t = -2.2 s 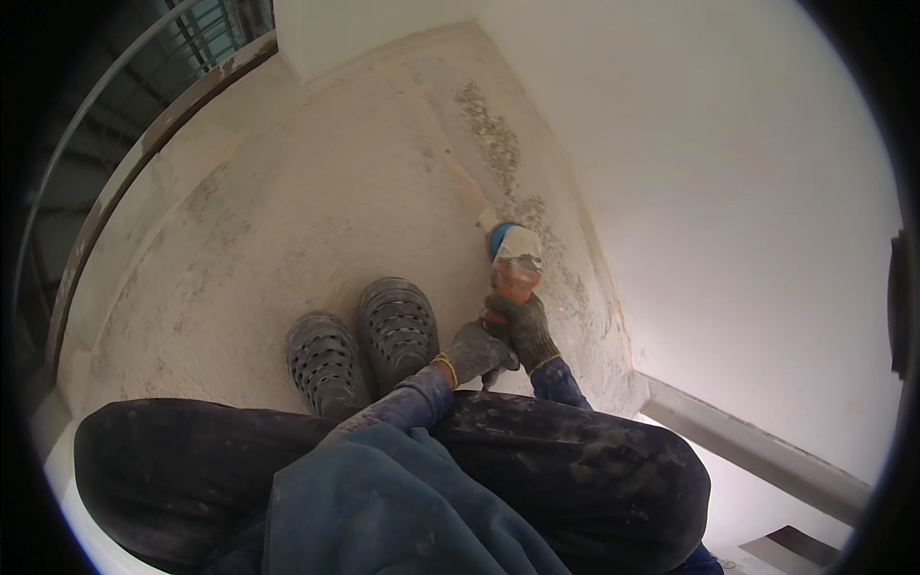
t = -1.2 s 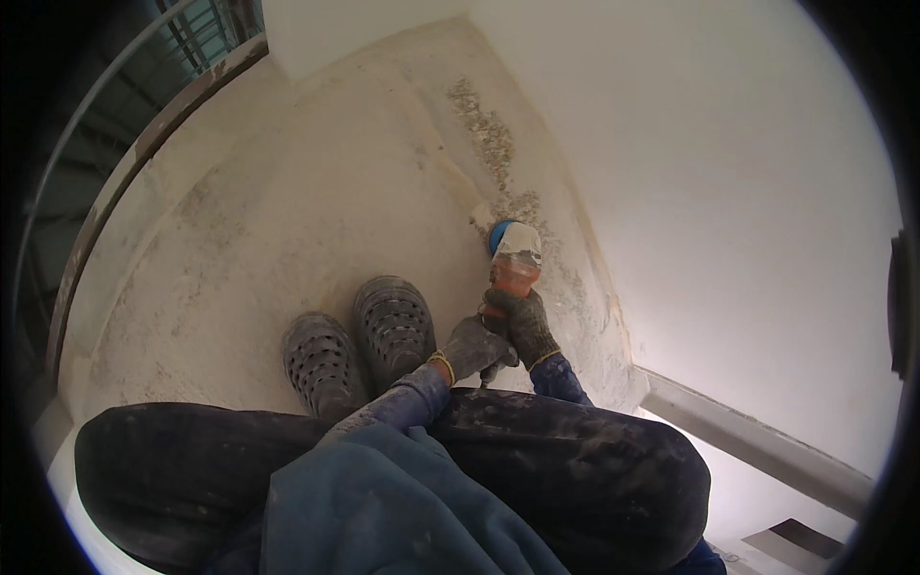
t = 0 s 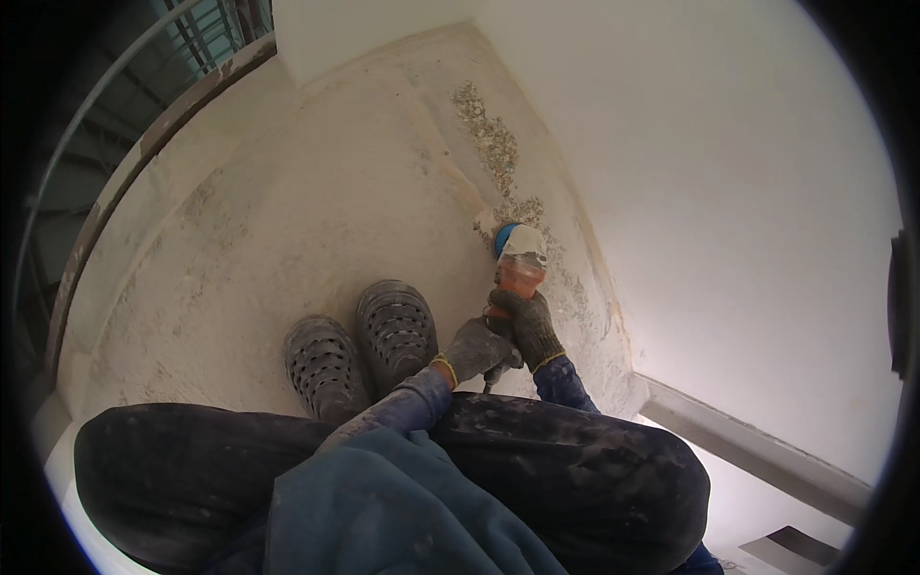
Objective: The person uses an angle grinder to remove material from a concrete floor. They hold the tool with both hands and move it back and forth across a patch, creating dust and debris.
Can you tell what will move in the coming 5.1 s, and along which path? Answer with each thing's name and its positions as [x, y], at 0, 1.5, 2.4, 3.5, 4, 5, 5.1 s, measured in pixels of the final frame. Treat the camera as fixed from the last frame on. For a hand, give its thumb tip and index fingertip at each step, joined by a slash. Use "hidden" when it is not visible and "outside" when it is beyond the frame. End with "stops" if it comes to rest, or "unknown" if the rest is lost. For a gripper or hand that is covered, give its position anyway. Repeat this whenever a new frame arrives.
orange angle grinder with blue disc: [519, 276] [505, 258] [521, 278] [512, 269] [511, 266] [521, 277] [518, 271]
right hand: [495, 293]/[497, 287] [483, 281]/[488, 270] [497, 295]/[501, 286] [489, 287]/[493, 277] [487, 286]/[490, 274] [498, 292]/[499, 284] [495, 290]/[497, 281]

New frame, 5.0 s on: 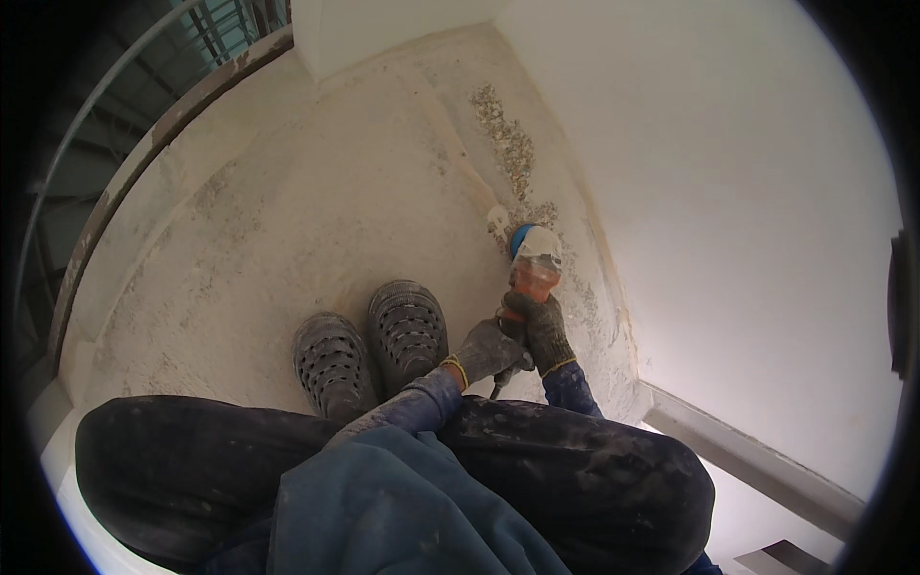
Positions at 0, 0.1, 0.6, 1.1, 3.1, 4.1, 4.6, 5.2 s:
orange angle grinder with blue disc: [533, 280] [531, 275] [523, 265] [524, 265] [522, 262] [523, 270] [523, 273] [534, 282]
right hand: [510, 294]/[512, 287] [507, 292]/[510, 283] [500, 285]/[503, 275] [500, 285]/[504, 274] [496, 284]/[501, 271] [499, 289]/[503, 278] [500, 292]/[504, 282] [510, 297]/[512, 289]

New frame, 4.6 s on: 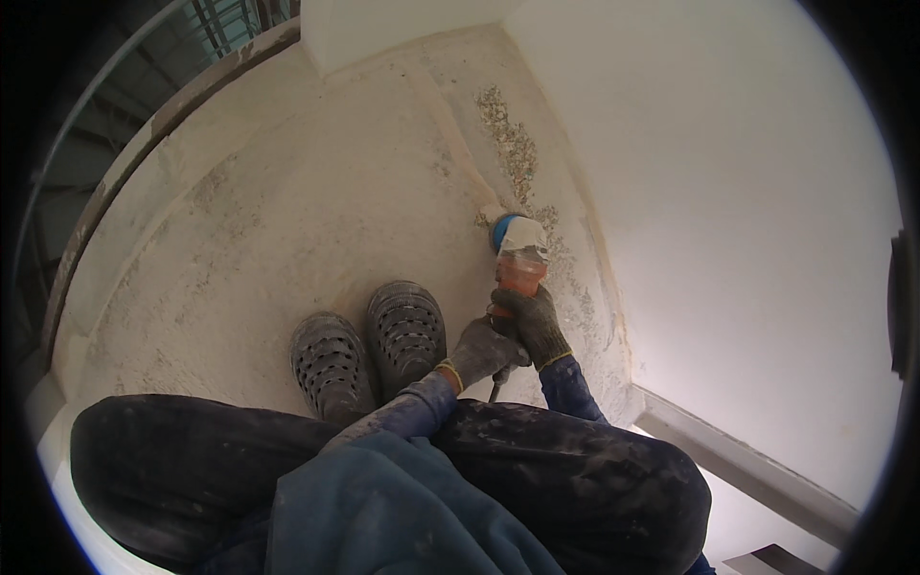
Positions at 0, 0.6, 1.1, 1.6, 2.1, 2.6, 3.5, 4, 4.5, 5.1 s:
orange angle grinder with blue disc: [520, 273] [530, 282] [524, 270] [526, 263] [523, 262] [522, 259] [513, 258] [510, 245] [540, 271] [531, 266]
left hand: [527, 357]/[517, 351] [523, 366]/[511, 357] [525, 352]/[511, 349] [524, 346]/[512, 341] [524, 343]/[514, 340] [526, 343]/[514, 338] [525, 340]/[514, 337] [524, 331]/[513, 328] [526, 356]/[518, 346] [528, 352]/[514, 347]
right hand: [497, 292]/[501, 282] [507, 298]/[509, 289] [500, 286]/[503, 277] [499, 279]/[503, 269] [497, 277]/[502, 267] [496, 277]/[501, 267] [491, 279]/[496, 267] [489, 268]/[494, 259] [514, 287]/[516, 276] [507, 284]/[509, 273]

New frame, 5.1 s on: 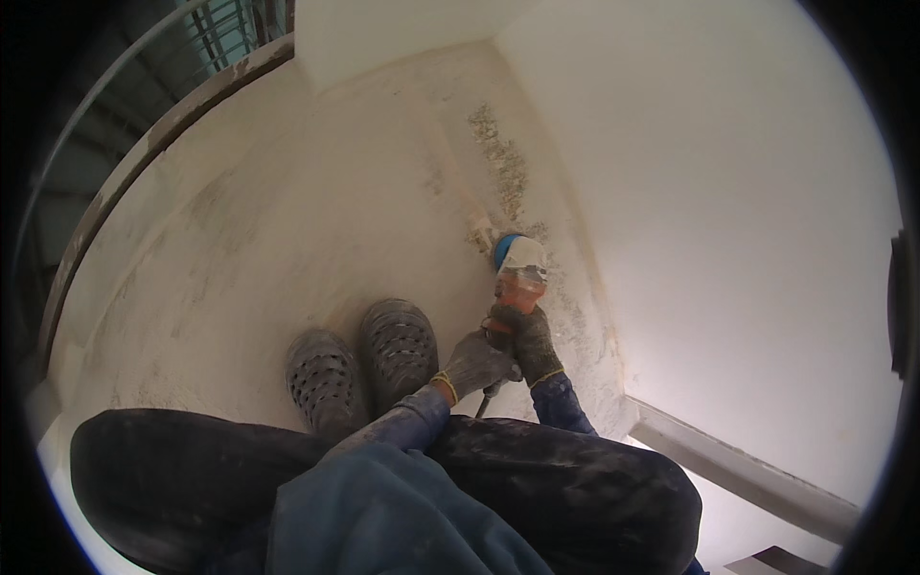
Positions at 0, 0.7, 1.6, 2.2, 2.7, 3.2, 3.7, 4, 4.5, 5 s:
orange angle grinder with blue disc: [520, 289] [516, 291] [507, 283] [505, 280] [517, 294] [519, 295] [513, 294] [508, 289] [508, 288] [502, 274]

